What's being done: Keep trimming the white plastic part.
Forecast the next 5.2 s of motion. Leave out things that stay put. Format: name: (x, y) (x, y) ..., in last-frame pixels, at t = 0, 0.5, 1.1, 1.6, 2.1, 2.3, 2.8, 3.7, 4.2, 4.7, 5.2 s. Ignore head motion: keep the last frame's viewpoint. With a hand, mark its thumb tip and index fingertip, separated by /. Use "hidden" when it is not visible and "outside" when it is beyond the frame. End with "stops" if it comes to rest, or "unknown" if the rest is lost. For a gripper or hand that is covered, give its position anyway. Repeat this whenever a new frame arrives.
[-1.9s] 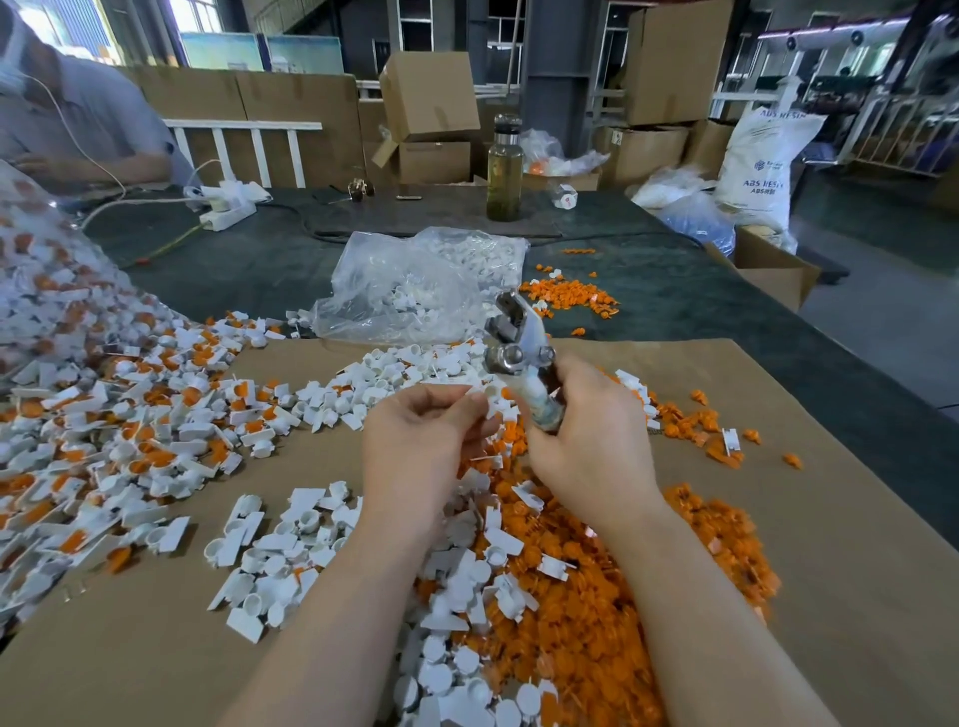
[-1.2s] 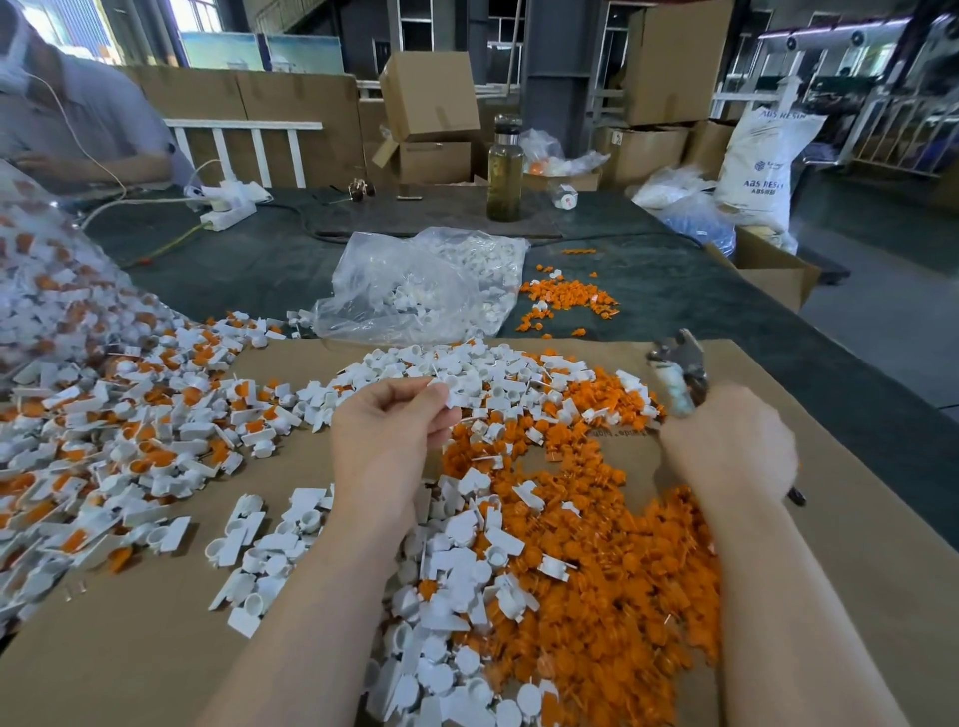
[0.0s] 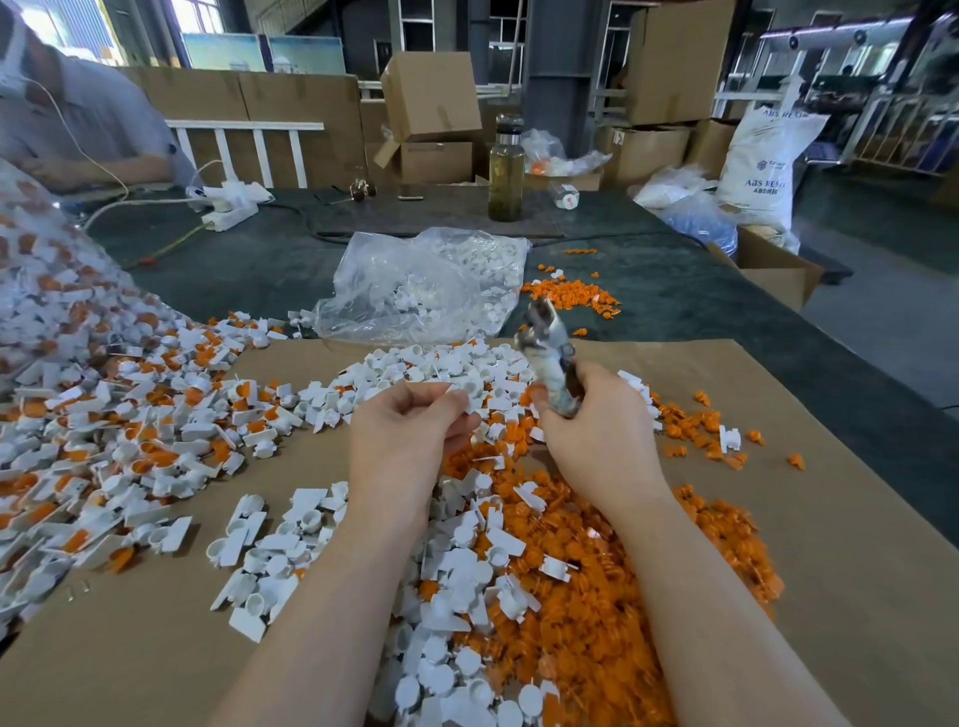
metal pliers with taped red handles: (556, 381) (540, 378) (536, 379) (532, 378) (528, 380) (531, 383) (535, 388) (530, 413) (526, 418) stops
small white plastic part: (457, 390) (480, 383) (483, 381) (482, 379) (478, 379) (471, 376) (463, 375) (453, 368) (452, 364) (385, 358) hidden
small orange plastic piece: hidden (498, 379) (500, 379) (499, 377) (495, 379) (483, 377) (477, 378) (469, 368) (468, 365) (387, 351) hidden
left hand: (464, 393)/(459, 391) (490, 389)/(484, 387) (490, 384)/(489, 382) (490, 381)/(486, 381) (487, 377)/(480, 381) (477, 374)/(473, 382) (470, 373)/(464, 377) (458, 368)/(460, 371) (460, 369)/(460, 368) (390, 364)/(393, 361) (277, 374)/(287, 371)
right hand: (537, 385)/(546, 388) (506, 378)/(525, 383) (505, 382)/(522, 384) (500, 384)/(520, 382) (496, 386)/(505, 377) (502, 400)/(497, 383) (495, 403)/(503, 398) (491, 442)/(505, 432) (493, 442)/(499, 445) (498, 432)/(518, 435) (505, 431)/(533, 433)

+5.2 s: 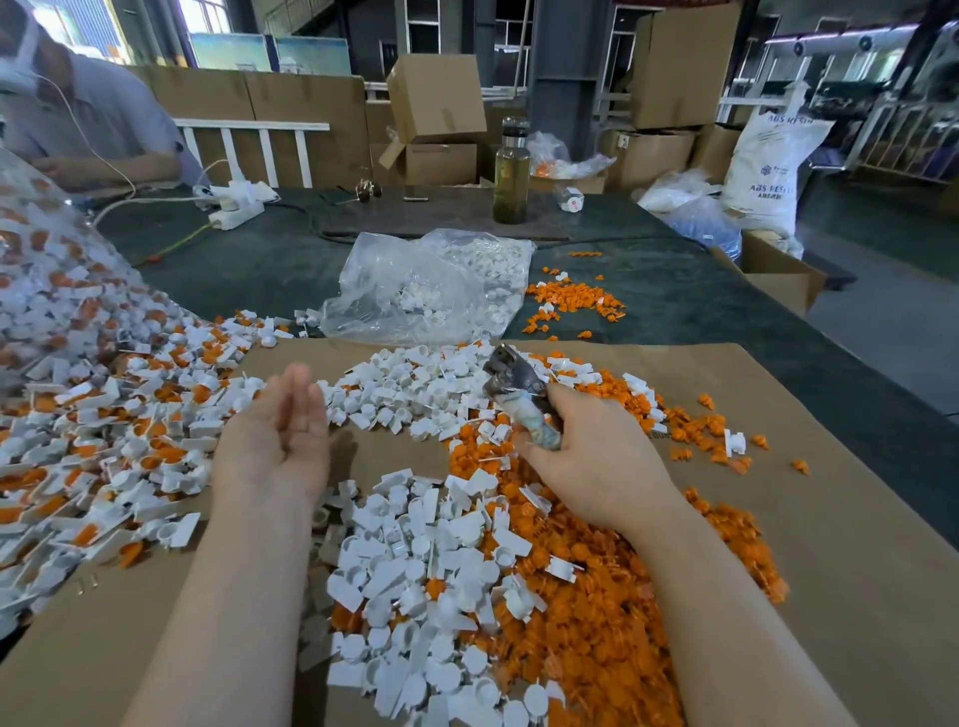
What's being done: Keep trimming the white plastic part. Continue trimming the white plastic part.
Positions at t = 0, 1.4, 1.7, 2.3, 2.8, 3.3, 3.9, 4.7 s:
metal pliers with taped red handles: (533, 421) (570, 404) (583, 405) (536, 418) (536, 416) (571, 347) (567, 348) (555, 353)
small white plastic part: hidden hidden hidden (487, 460) (469, 416) (465, 393) (468, 388) (494, 380)
small orange plastic piece: hidden hidden hidden hidden hidden (520, 392) (512, 376) (511, 374)
left hand: (286, 372)/(296, 369) (462, 430)/(436, 421) (517, 485)/(474, 434) (512, 474)/(504, 438) (484, 405)/(477, 414) (466, 372)/(480, 385) (487, 383)/(471, 380) (508, 391)/(500, 384)
right hand: (512, 432)/(540, 434) (581, 442)/(587, 444) (545, 455)/(583, 463) (525, 463)/(550, 456) (525, 449)/(547, 454) (523, 385)/(536, 395) (515, 374)/(522, 381) (513, 373)/(522, 372)

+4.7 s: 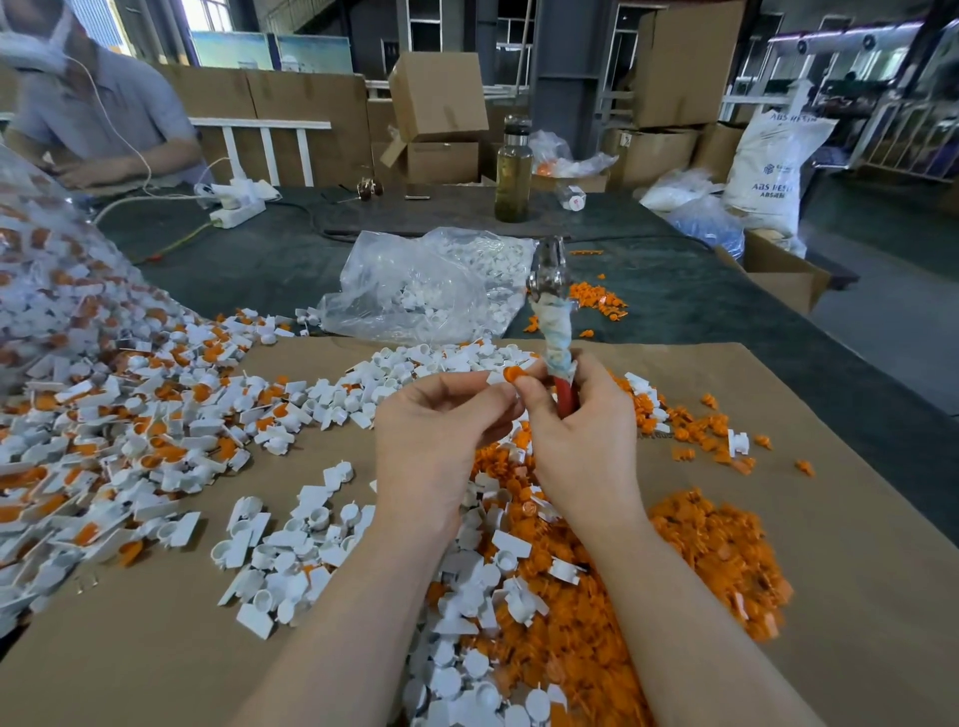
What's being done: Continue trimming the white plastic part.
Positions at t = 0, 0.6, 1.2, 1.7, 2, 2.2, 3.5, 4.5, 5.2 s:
metal pliers with taped red handles: (557, 352) (551, 353) (545, 364) (538, 417) (531, 420) (526, 419) (540, 426) (552, 388) (550, 369)
small white plastic part: (496, 379) (492, 380) (471, 374) (444, 364) (442, 366) (436, 364) hidden hidden hidden
small orange plastic piece: (512, 373) (507, 374) (483, 371) (461, 363) (457, 363) (452, 362) hidden hidden hidden
small white plastic part: hidden hidden hidden hidden hidden hidden hidden (440, 397) (468, 401)
left hand: (510, 391)/(501, 384) (505, 388)/(496, 382) (477, 374)/(472, 375) (452, 367)/(454, 366) (449, 366)/(451, 367) (445, 366)/(447, 367) (343, 373)/(347, 376) (442, 409)/(456, 385) (485, 405)/(489, 385)
right hand: (515, 373)/(524, 372) (507, 375)/(519, 381) (515, 405)/(511, 395) (526, 472)/(512, 438) (530, 477)/(506, 457) (531, 469)/(504, 460) (545, 439)/(548, 439) (546, 413)/(546, 419) (524, 389)/(524, 387)

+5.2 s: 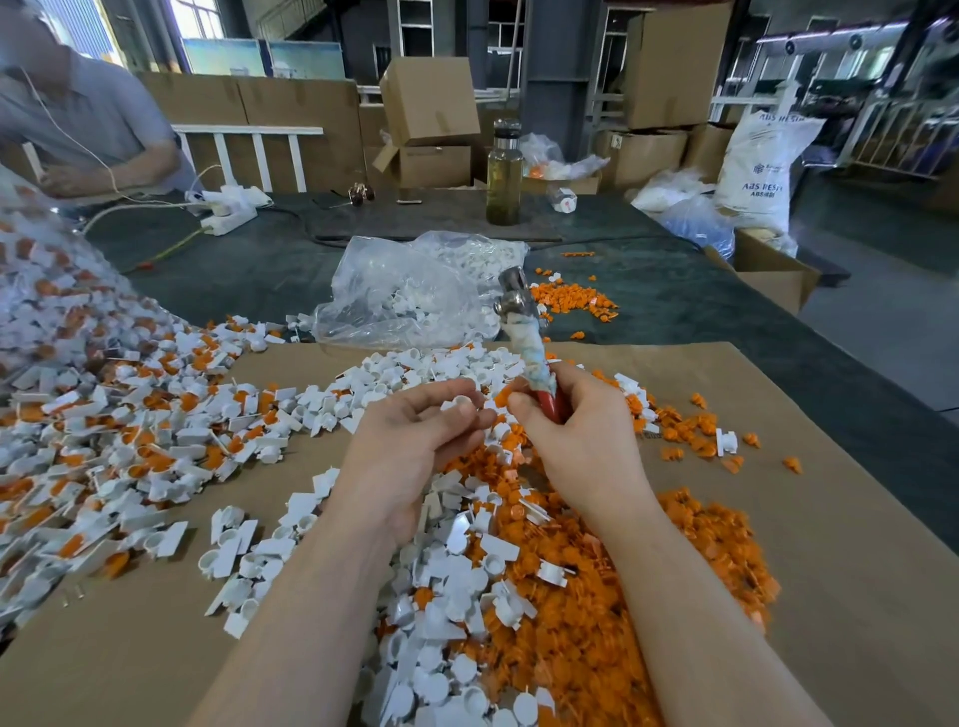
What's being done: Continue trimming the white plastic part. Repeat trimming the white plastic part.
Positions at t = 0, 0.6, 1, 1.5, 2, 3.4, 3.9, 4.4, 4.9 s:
metal pliers with taped red handles: (536, 372) (536, 368) (533, 373) (535, 372) (518, 376) (523, 383) (518, 390) (538, 408) (528, 424)
small white plastic part: (456, 405) (471, 392) (480, 387) (486, 383) (476, 388) (484, 400) (485, 402) (438, 379) (433, 373)
small orange plastic piece: (503, 399) (496, 385) (498, 382) (502, 378) (491, 384) (498, 398) (496, 402) (454, 376) (448, 371)
left hand: (472, 409)/(477, 389) (483, 395)/(469, 393) (494, 393)/(483, 388) (499, 389)/(485, 383) (493, 382)/(480, 387) (492, 393)/(487, 399) (486, 401)/(487, 403) (447, 381)/(439, 377) (443, 374)/(437, 371)
right hand: (510, 392)/(510, 391) (502, 384)/(510, 380) (503, 385)/(518, 379) (504, 381)/(520, 377) (502, 394)/(503, 375) (498, 398)/(500, 389) (493, 407)/(503, 395) (509, 447)/(506, 423) (505, 465)/(504, 411)

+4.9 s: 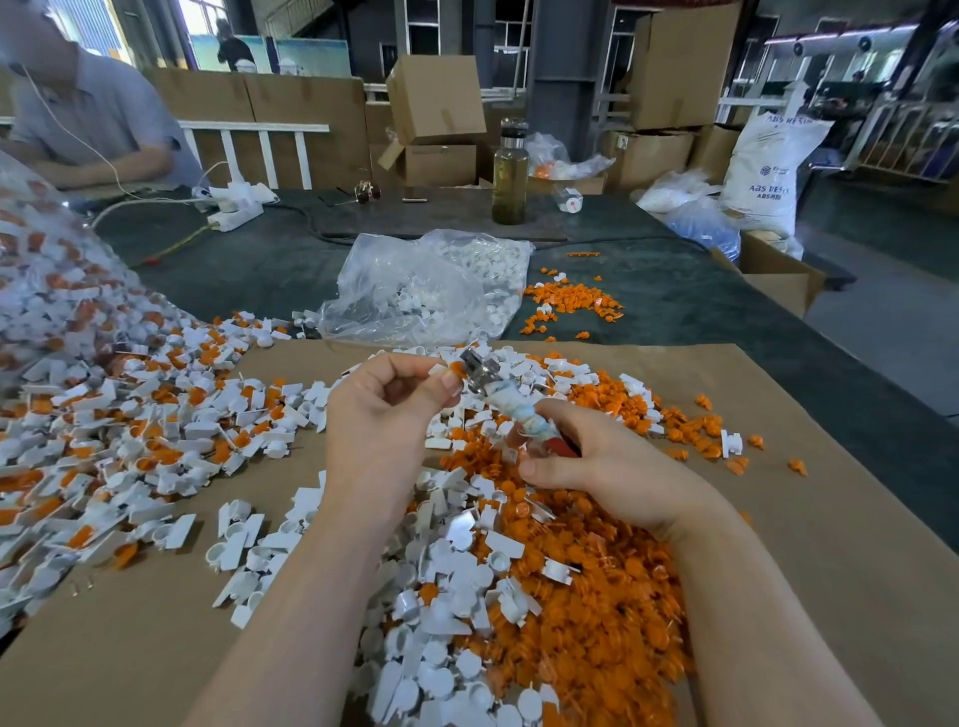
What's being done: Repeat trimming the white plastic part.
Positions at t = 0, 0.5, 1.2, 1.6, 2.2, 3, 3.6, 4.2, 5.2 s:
metal pliers with taped red handles: (533, 423) (524, 425) (567, 396) (551, 420) (533, 438) (540, 395) (551, 375) (556, 370) (547, 375)
small white plastic part: (441, 370) (436, 370) (258, 400) hidden hidden hidden hidden hidden hidden
small orange plastic piece: (456, 369) (452, 369) (246, 397) hidden hidden hidden hidden hidden hidden
small white plastic part: hidden hidden hidden hidden hidden (431, 423) (472, 386) (485, 386) (498, 382)
left hand: (450, 372)/(444, 368) (445, 374)/(444, 368) (255, 410)/(266, 394) (268, 381)/(283, 372) (426, 435)/(449, 426) (437, 418)/(448, 412) (476, 376)/(484, 375) (498, 394)/(490, 388) (505, 390)/(501, 385)
right hand: (510, 464)/(510, 410) (517, 450)/(498, 447) (562, 413)/(574, 430) (558, 438)/(569, 445) (537, 454)/(546, 436) (520, 408)/(531, 415) (516, 392)/(521, 397) (518, 377)/(529, 373) (511, 384)/(525, 375)

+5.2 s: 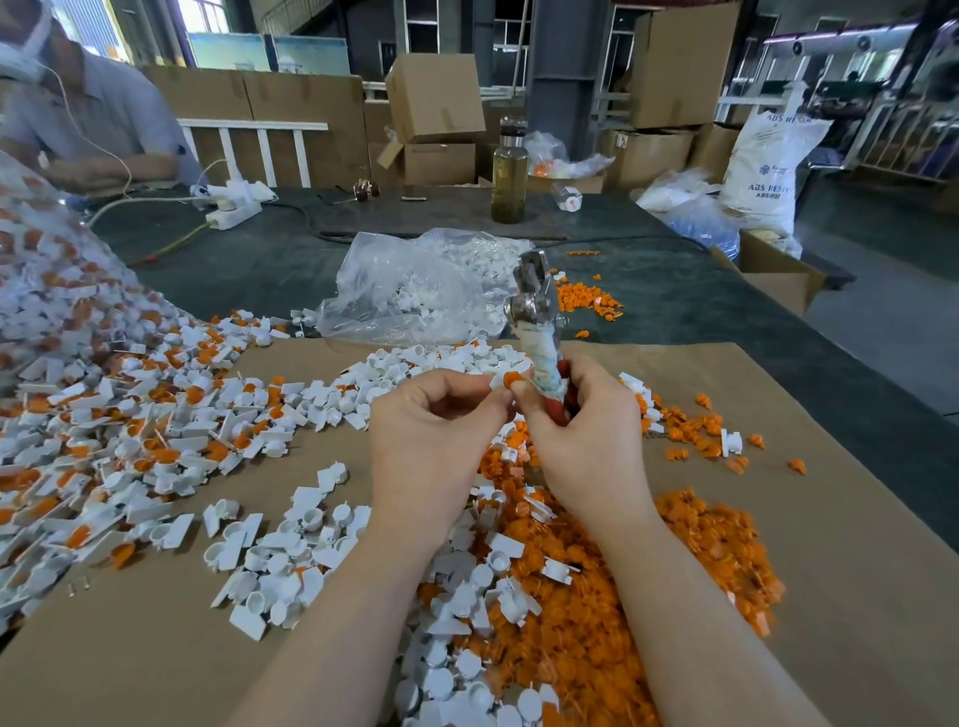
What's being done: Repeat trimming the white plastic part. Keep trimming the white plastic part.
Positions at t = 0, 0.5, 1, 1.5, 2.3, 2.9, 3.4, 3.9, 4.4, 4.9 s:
metal pliers with taped red handles: (547, 373) (531, 380) (543, 412) (528, 424) (551, 399) (548, 415) (527, 438) (532, 423) (536, 385) (531, 379)
small white plastic part: (498, 381) (482, 382) (448, 365) (439, 364) (340, 377) hidden hidden hidden hidden hidden
small orange plastic piece: (512, 379) (495, 380) (465, 362) (456, 363) (331, 366) hidden hidden hidden hidden hidden
small white plastic part: hidden hidden hidden hidden hidden hidden hidden hidden (462, 406) (480, 396)
left hand: (505, 389)/(501, 384) (490, 375)/(482, 384) (458, 366)/(455, 368) (450, 366)/(449, 368) (339, 373)/(347, 372) (274, 374)/(278, 372) (466, 466)/(453, 461) (456, 460)/(456, 468) (464, 397)/(466, 416) (490, 400)/(483, 405)
right hand: (511, 383)/(525, 374) (511, 400)/(508, 384) (520, 460)/(510, 432) (518, 466)/(505, 462) (536, 420)/(542, 431) (549, 431)/(566, 441) (530, 447)/(545, 444) (531, 437)/(545, 431) (510, 402)/(520, 390) (504, 392)/(515, 380)

